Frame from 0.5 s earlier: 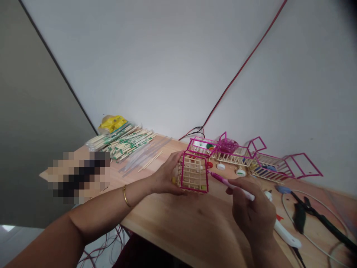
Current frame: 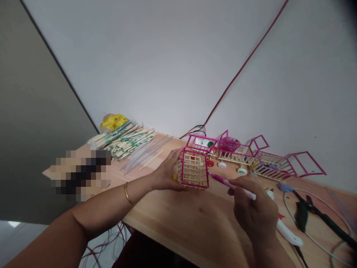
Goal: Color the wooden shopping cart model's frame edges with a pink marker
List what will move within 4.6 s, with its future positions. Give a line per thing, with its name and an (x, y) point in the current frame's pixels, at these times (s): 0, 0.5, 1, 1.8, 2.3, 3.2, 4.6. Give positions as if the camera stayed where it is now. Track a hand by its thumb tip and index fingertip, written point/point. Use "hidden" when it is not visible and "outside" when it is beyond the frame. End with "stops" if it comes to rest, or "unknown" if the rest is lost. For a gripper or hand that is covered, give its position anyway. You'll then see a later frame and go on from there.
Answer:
wooden shopping cart model with pink edges: (195, 168) (194, 166) (193, 165) (193, 163) (193, 163) (192, 165) (209, 171)
pink and white marker: (233, 187) (234, 189) (235, 191) (235, 193) (233, 194) (237, 194) (269, 167)
left hand: (190, 193)/(190, 150) (193, 192)/(190, 148) (191, 189)/(189, 147) (190, 188)/(186, 144) (191, 188)/(187, 144) (190, 189)/(189, 146) (203, 198)/(205, 150)
right hand: (235, 187)/(229, 183) (236, 189)/(231, 185) (238, 191)/(233, 187) (237, 193)/(230, 191) (236, 192)/(230, 192) (243, 193)/(234, 190) (262, 178)/(261, 168)

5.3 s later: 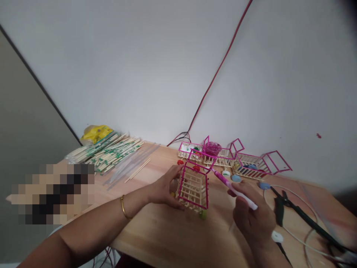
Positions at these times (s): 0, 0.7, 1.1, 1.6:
wooden shopping cart model with pink edges: (194, 186) (194, 187) (197, 190) (200, 192)
pink and white marker: (234, 189) (231, 189) (224, 188) (221, 187)
left hand: (185, 215)/(191, 167) (186, 214)/(190, 168) (188, 218)/(193, 169) (190, 223)/(196, 169)
right hand: (238, 197)/(230, 187) (231, 194)/(226, 187) (225, 195)/(218, 187) (220, 194)/(214, 186)

